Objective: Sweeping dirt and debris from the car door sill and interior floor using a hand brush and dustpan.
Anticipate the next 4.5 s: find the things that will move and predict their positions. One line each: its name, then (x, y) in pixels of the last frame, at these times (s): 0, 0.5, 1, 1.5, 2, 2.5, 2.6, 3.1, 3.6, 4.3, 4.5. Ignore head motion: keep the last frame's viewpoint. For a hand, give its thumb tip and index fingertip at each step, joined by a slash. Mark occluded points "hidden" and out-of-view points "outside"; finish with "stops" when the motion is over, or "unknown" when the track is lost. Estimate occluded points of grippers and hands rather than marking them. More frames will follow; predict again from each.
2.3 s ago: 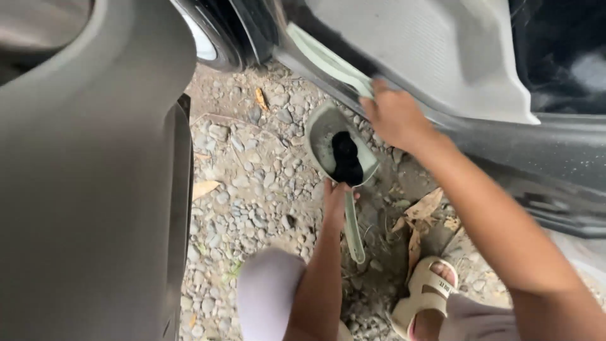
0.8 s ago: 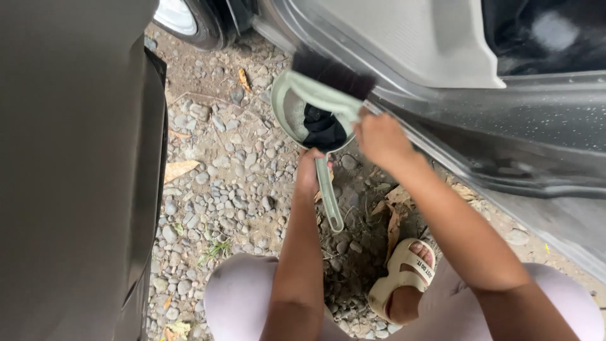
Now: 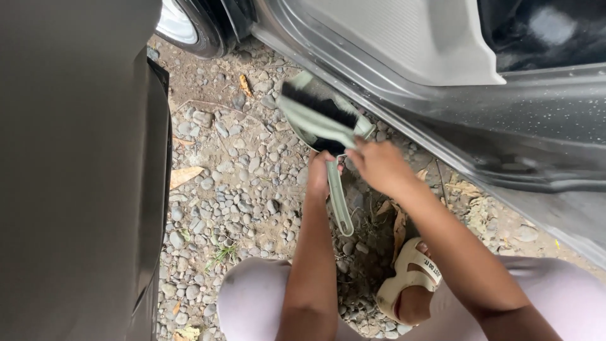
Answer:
pale green hand brush with black bristles: (320, 118) (325, 33) (373, 28) (350, 34) (365, 15) (303, 79) (318, 55) (313, 111) (356, 66) (428, 28) (389, 47)
pale green dustpan: (325, 133) (324, 120) (331, 121) (332, 124) (331, 125) (330, 128) (330, 124) (321, 131) (328, 123) (335, 126) (339, 127)
black sock-like cloth: (329, 142) (328, 126) (335, 126) (336, 129) (335, 131) (335, 132) (334, 131) (326, 142) (333, 129) (341, 132) (343, 133)
right hand: (346, 157)/(352, 153) (346, 80)/(357, 67) (389, 77)/(398, 65) (369, 90)/(379, 78) (388, 62)/(398, 44) (340, 113)/(350, 118) (361, 109)/(370, 119) (341, 143)/(349, 139) (382, 108)/(391, 98) (441, 70)/(450, 63) (407, 95)/(410, 91)

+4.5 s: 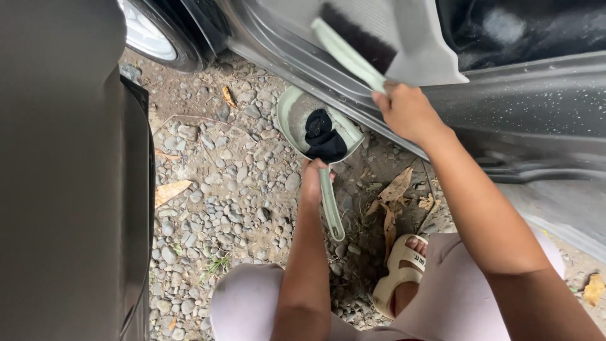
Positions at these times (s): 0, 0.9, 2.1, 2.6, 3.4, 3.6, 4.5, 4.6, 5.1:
pale green hand brush with black bristles: (355, 52) (327, 60) (309, 35) (300, 95) (339, 58) (317, 54) (353, 28) (355, 30) (310, 72)
pale green dustpan: (319, 131) (314, 128) (312, 130) (314, 129) (315, 127) (314, 126) (314, 129) (312, 131) (302, 129)
black sock-like cloth: (324, 136) (319, 136) (318, 135) (322, 136) (320, 135) (319, 133) (318, 134) (317, 136) (308, 133)
left hand: (325, 165)/(318, 152) (324, 164)/(316, 151) (320, 164)/(312, 150) (325, 161)/(318, 148) (323, 163)/(315, 148) (324, 160)/(316, 146) (322, 165)/(319, 151) (320, 168)/(316, 147) (305, 149)/(318, 153)
right hand: (376, 97)/(379, 92) (357, 96)/(364, 91) (348, 83)/(354, 70) (338, 126)/(341, 121) (363, 99)/(370, 94) (354, 98)/(360, 94) (373, 71)/(386, 52) (376, 73)/(388, 60) (315, 130)/(328, 108)

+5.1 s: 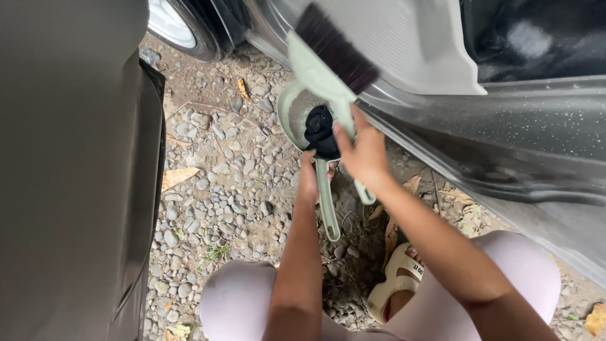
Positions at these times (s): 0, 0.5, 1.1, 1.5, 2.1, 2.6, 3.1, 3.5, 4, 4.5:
pale green hand brush with black bristles: (329, 71) (280, 136) (277, 137) (275, 138) (281, 136) (279, 134) (279, 138) (272, 127) (270, 126) (278, 130)
pale green dustpan: (315, 128) (314, 128) (302, 124) (298, 125) (302, 129) (299, 131) (308, 146) (302, 127) (307, 125) (310, 125)
black sock-like cloth: (321, 133) (319, 141) (316, 139) (315, 142) (322, 112) (315, 124) (296, 107) (313, 127) (294, 125) (300, 127)
left hand: (316, 148)/(329, 153) (292, 144)/(310, 148) (306, 161)/(312, 158) (306, 164)/(312, 158) (310, 166)/(310, 157) (313, 167)/(309, 161) (315, 167)/(317, 164) (319, 165)/(314, 161) (310, 159)/(310, 156) (316, 160)/(314, 159)
right hand: (329, 130)/(344, 109) (297, 183)/(301, 167) (330, 141)/(328, 128) (320, 131)/(320, 125) (337, 95)/(335, 90) (322, 100)/(319, 95) (301, 86)/(295, 70) (344, 104)/(339, 88) (287, 157)/(280, 137) (297, 150)/(295, 131)

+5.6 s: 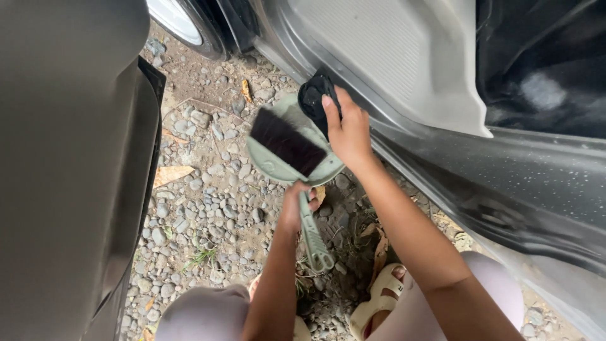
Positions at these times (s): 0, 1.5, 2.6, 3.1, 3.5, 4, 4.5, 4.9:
pale green hand brush with black bristles: (283, 153) (318, 91) (274, 133) (280, 149) (295, 150) (303, 152) (341, 140) (349, 137)
pale green dustpan: (301, 147) (333, 92) (290, 124) (297, 141) (309, 146) (318, 139) (316, 146) (325, 154)
black sock-like cloth: (317, 99) outside (349, 15) hidden hidden hidden hidden hidden
left hand: (310, 190)/(310, 179) (342, 140)/(333, 135) (306, 159)/(298, 166) (319, 164)/(306, 163) (319, 173)/(306, 169) (319, 165)/(326, 168) (308, 165)/(322, 173) (314, 168)/(323, 179)
right hand: (324, 96)/(324, 87) (352, 30)/outside (305, 180)/(314, 157) (316, 214)/(325, 191) (331, 228)/(330, 197) (342, 216)/(337, 190) (360, 211)/(358, 178) (369, 207)/(369, 179)

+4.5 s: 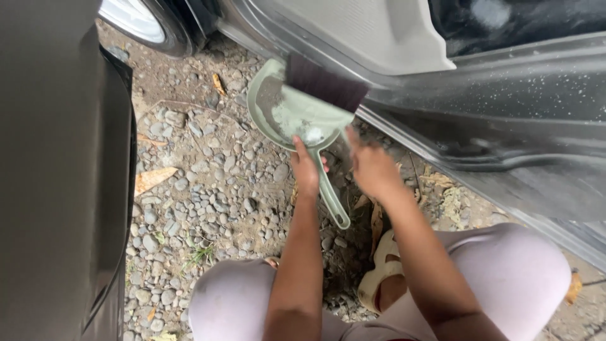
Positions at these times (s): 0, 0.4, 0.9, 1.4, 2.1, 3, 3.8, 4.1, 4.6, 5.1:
pale green hand brush with black bristles: (322, 98) (330, 91) (314, 113) (300, 103) (298, 62) (288, 102) (321, 68) (348, 53) (325, 67) (299, 94)
pale green dustpan: (298, 116) (309, 124) (314, 120) (307, 116) (295, 107) (307, 119) (297, 115) (294, 114) (294, 116) (300, 120)
left hand: (294, 134)/(309, 144) (300, 138)/(311, 151) (295, 135)/(318, 143) (291, 128)/(313, 138) (279, 126)/(298, 132) (289, 130)/(309, 138) (283, 133)/(298, 138) (281, 135)/(295, 140) (281, 138)/(300, 143) (287, 133)/(301, 143)
right hand: (352, 165)/(345, 134) (360, 157)/(356, 132) (352, 170)/(343, 146) (342, 157)/(332, 138) (337, 115)/(324, 93) (344, 151)/(331, 134) (356, 131)/(346, 108) (369, 115)/(361, 93) (348, 131)/(334, 115) (342, 136)/(335, 122)

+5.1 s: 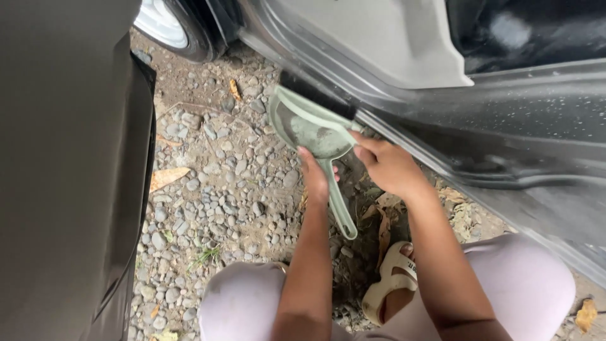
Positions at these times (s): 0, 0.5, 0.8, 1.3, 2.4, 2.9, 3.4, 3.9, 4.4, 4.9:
pale green hand brush with black bristles: (315, 106) (277, 40) (324, 91) (286, 97) (287, 32) (285, 39) (290, 62) (277, 95) (323, 70) (347, 71)
pale green dustpan: (313, 130) (303, 120) (308, 126) (287, 125) (295, 96) (290, 91) (291, 97) (291, 98) (296, 103) (314, 112)
left hand: (300, 142)/(313, 152) (291, 143)/(304, 147) (293, 141)/(313, 148) (271, 142)/(299, 147) (277, 114)/(300, 121) (272, 112)/(305, 120) (275, 113)/(307, 120) (275, 117)/(302, 123) (279, 124)/(306, 128) (295, 130)/(319, 137)
right hand: (355, 148)/(349, 134) (308, 80)/(304, 62) (345, 137)/(340, 120) (327, 119)/(319, 109) (319, 89)/(319, 71) (314, 90)/(309, 75) (314, 102)/(311, 88) (316, 126)/(313, 117) (349, 125)/(348, 107) (364, 134)/(362, 114)

